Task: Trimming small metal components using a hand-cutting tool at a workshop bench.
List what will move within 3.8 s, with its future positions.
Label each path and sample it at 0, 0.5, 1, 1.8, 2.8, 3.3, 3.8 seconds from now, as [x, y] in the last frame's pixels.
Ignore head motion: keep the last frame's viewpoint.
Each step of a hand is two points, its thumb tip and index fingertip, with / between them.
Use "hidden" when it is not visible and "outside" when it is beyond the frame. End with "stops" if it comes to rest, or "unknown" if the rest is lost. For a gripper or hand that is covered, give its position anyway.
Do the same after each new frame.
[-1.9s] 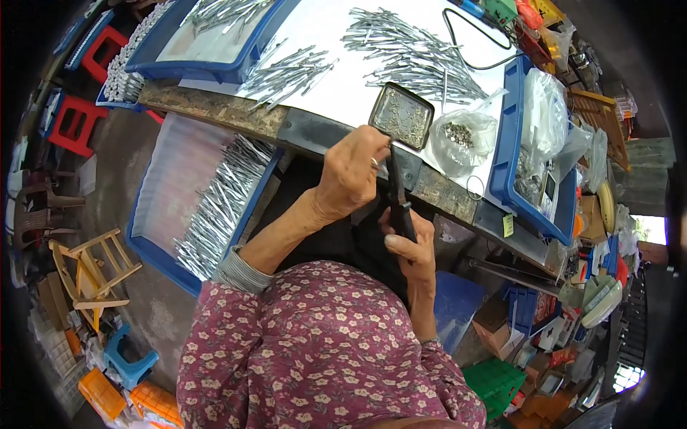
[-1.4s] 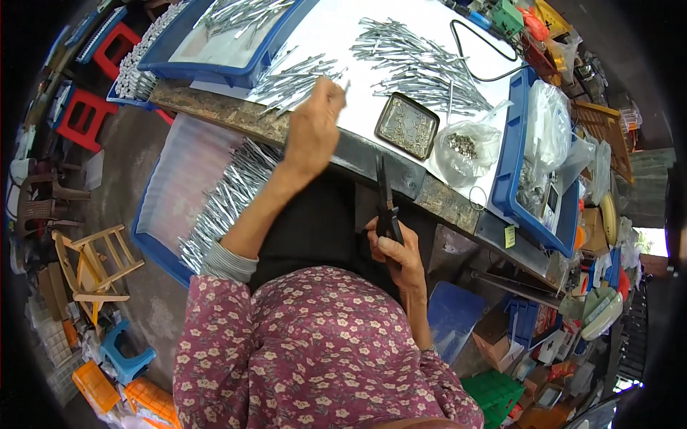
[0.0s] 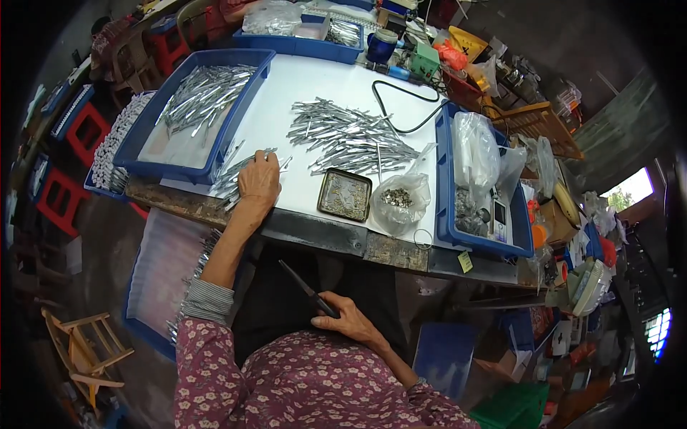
black long-nose pliers: [316, 296] [321, 292] [362, 258] [359, 260] [342, 276] [323, 292] [334, 283]
bunch of thin silver metal rods: [268, 153] [251, 144] [299, 219] [314, 236] [309, 225] [292, 196] [278, 171]
left hand: [267, 174]/[268, 163] [264, 146]/[261, 141] [305, 200]/[312, 205] [320, 216]/[330, 223] [304, 213]/[306, 209] [280, 161]/[277, 159] [292, 177]/[291, 174]
right hand: [312, 321]/[315, 304] [319, 320]/[320, 295] [346, 288]/[366, 260] [357, 274]/[372, 253] [345, 304]/[335, 296] [326, 320]/[322, 314] [332, 314]/[331, 297]

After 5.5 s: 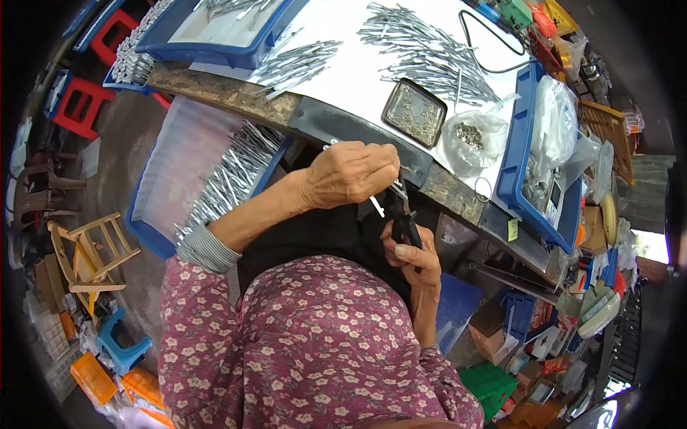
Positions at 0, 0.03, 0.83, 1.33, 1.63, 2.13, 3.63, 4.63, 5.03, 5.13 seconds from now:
black long-nose pliers: [404, 219] [401, 217] [361, 212] [371, 207] [390, 200] [438, 175] [413, 197] [407, 231] [363, 220] [358, 227]
bunch of thin silver metal rods: [370, 191] [369, 189] [332, 107] [312, 65] [328, 84] [373, 147] [365, 164] [397, 203] [234, 176] [219, 181]
left hand: [377, 174]/[388, 163] [377, 173]/[388, 163] [306, 76]/[296, 65] [317, 74]/[310, 75] [345, 96]/[345, 95] [392, 159]/[391, 144] [379, 142]/[393, 140] [390, 183]/[386, 180] [234, 160]/[237, 158] [218, 165]/[221, 163]
right hand: [398, 246]/[386, 236] [397, 245]/[383, 234] [357, 247]/[354, 234] [361, 243]/[363, 226] [370, 235]/[380, 212] [411, 197]/[435, 181] [408, 214]/[434, 196] [399, 262]/[391, 245] [365, 258]/[364, 242] [358, 260]/[359, 244]

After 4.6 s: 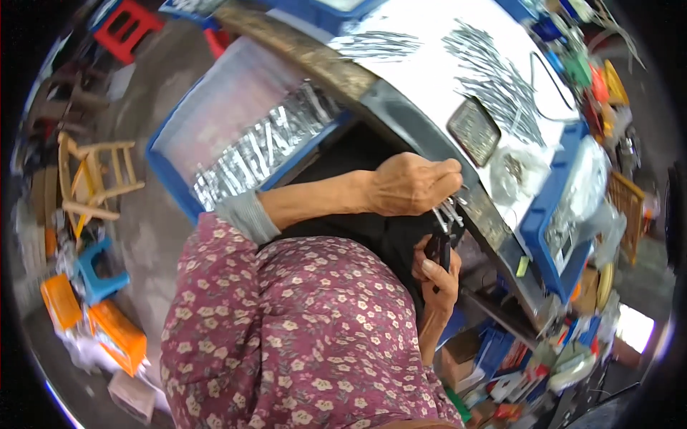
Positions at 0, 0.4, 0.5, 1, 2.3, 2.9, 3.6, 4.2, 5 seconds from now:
black long-nose pliers: [441, 238] [402, 215] [394, 221] [384, 226] [377, 227] [371, 226] [421, 226] [481, 188] [477, 198]
bunch of thin silver metal rods: [445, 209] [287, 133] [265, 134] [257, 132] hidden hidden hidden hidden hidden
bunch of thin silver metal rods: hidden hidden hidden hidden hidden [384, 67] [439, 93] [459, 160] [449, 160]
left hand: [444, 188]/[443, 185] [293, 116]/[296, 115] [270, 117]/[273, 116] [266, 121]/[267, 119] [331, 89]/[334, 75] [388, 65]/[387, 61] [436, 102]/[441, 94] [457, 163]/[462, 158] [458, 151]/[461, 150]
right hand: [428, 265]/[420, 248] [396, 253]/[394, 237] [387, 253]/[388, 238] [375, 257]/[382, 238] [369, 256]/[377, 234] [365, 256]/[373, 229] [397, 250]/[415, 225] [463, 200]/[489, 192] [455, 212]/[485, 205]

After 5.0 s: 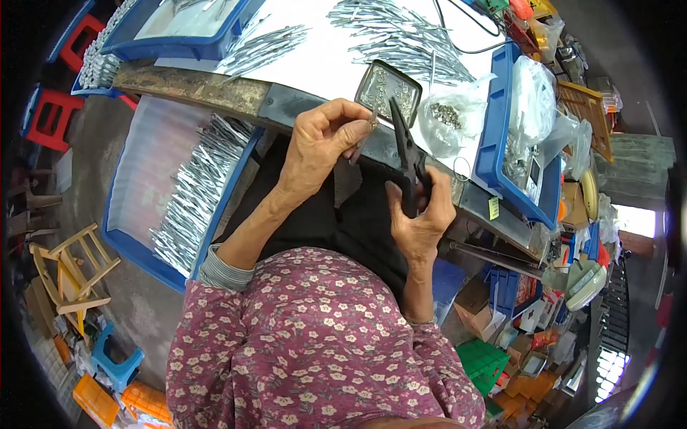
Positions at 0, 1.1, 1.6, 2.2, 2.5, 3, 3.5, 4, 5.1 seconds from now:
black long-nose pliers: [410, 164] [385, 187] [390, 208] [344, 206] [344, 208] [343, 210] [403, 162] [429, 165] [385, 187]
bunch of thin silver metal rods: [362, 139] [365, 154] [378, 158] hidden hidden hidden [342, 118] [359, 132] [344, 154]
left hand: [367, 127]/[372, 124] [364, 136]/[362, 140] [374, 160]/[371, 158] [265, 64]/[267, 49] [258, 67]/[269, 55] [267, 63]/[268, 58] [348, 123]/[354, 118] [364, 139]/[370, 135] [346, 131]/[359, 131]
right hand: [393, 187]/[421, 169] [364, 214]/[387, 193] [386, 244]/[374, 232] [345, 243]/[341, 228] [340, 241]/[339, 227] [335, 244]/[338, 225] [380, 192]/[402, 173] [404, 179]/[434, 164] [379, 203]/[407, 182]

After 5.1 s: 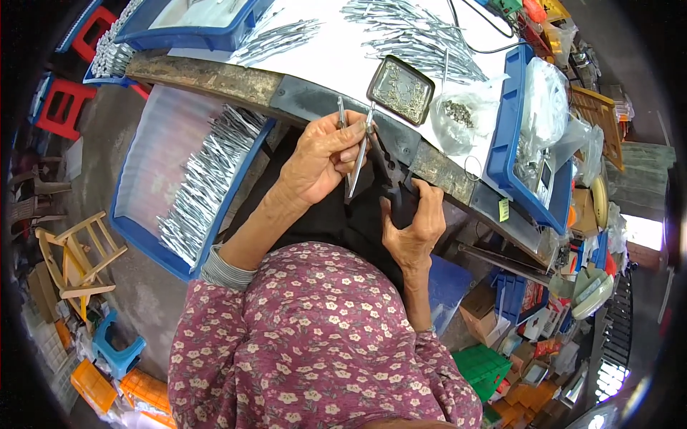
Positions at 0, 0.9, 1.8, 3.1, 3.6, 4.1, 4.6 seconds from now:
black long-nose pliers: [394, 182] [386, 200] [348, 199] [388, 183] [414, 139] [437, 150] [397, 175]
bunch of thin silver metal rods: [353, 147] [364, 163] hidden [313, 65] [363, 114] [359, 109] [348, 138]
left hand: [356, 123]/[369, 124] [364, 153]/[366, 144] [278, 51]/[280, 47] [328, 70]/[332, 72] [381, 125]/[381, 122] [380, 119]/[382, 115] [356, 116]/[370, 114]
right hand: [388, 198]/[417, 178] [380, 238]/[372, 224] [342, 234]/[342, 220] [364, 215]/[379, 190] [399, 165]/[424, 148] [414, 171]/[438, 151] [386, 195]/[414, 174]

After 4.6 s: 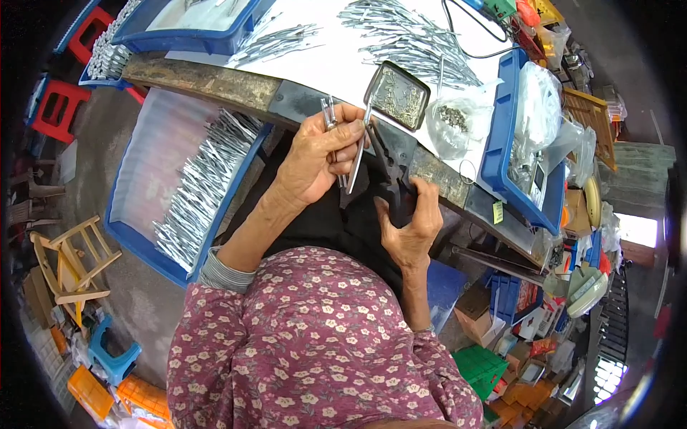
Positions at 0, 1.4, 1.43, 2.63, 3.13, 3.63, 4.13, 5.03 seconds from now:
black long-nose pliers: [394, 179] [377, 187] [378, 186] [344, 203] [337, 211] [350, 213] [421, 168] [405, 143]
bunch of thin silver metal rods: [346, 144] [364, 121] [356, 101] hidden [324, 55] [315, 46] [340, 97] [349, 115]
left hand: [354, 122]/[368, 120] [349, 117]/[357, 109] [340, 100]/[346, 93] [310, 60]/[308, 52] [309, 69]/[312, 56] [312, 56]/[315, 53] [357, 108]/[360, 103] [368, 125]/[371, 121]
right hand: [383, 199]/[411, 179] [375, 228]/[362, 215] [373, 225]/[362, 213] [338, 236]/[340, 224] [331, 241]/[335, 224] [338, 246]/[342, 218] [391, 197]/[412, 178] [403, 174]/[424, 153]

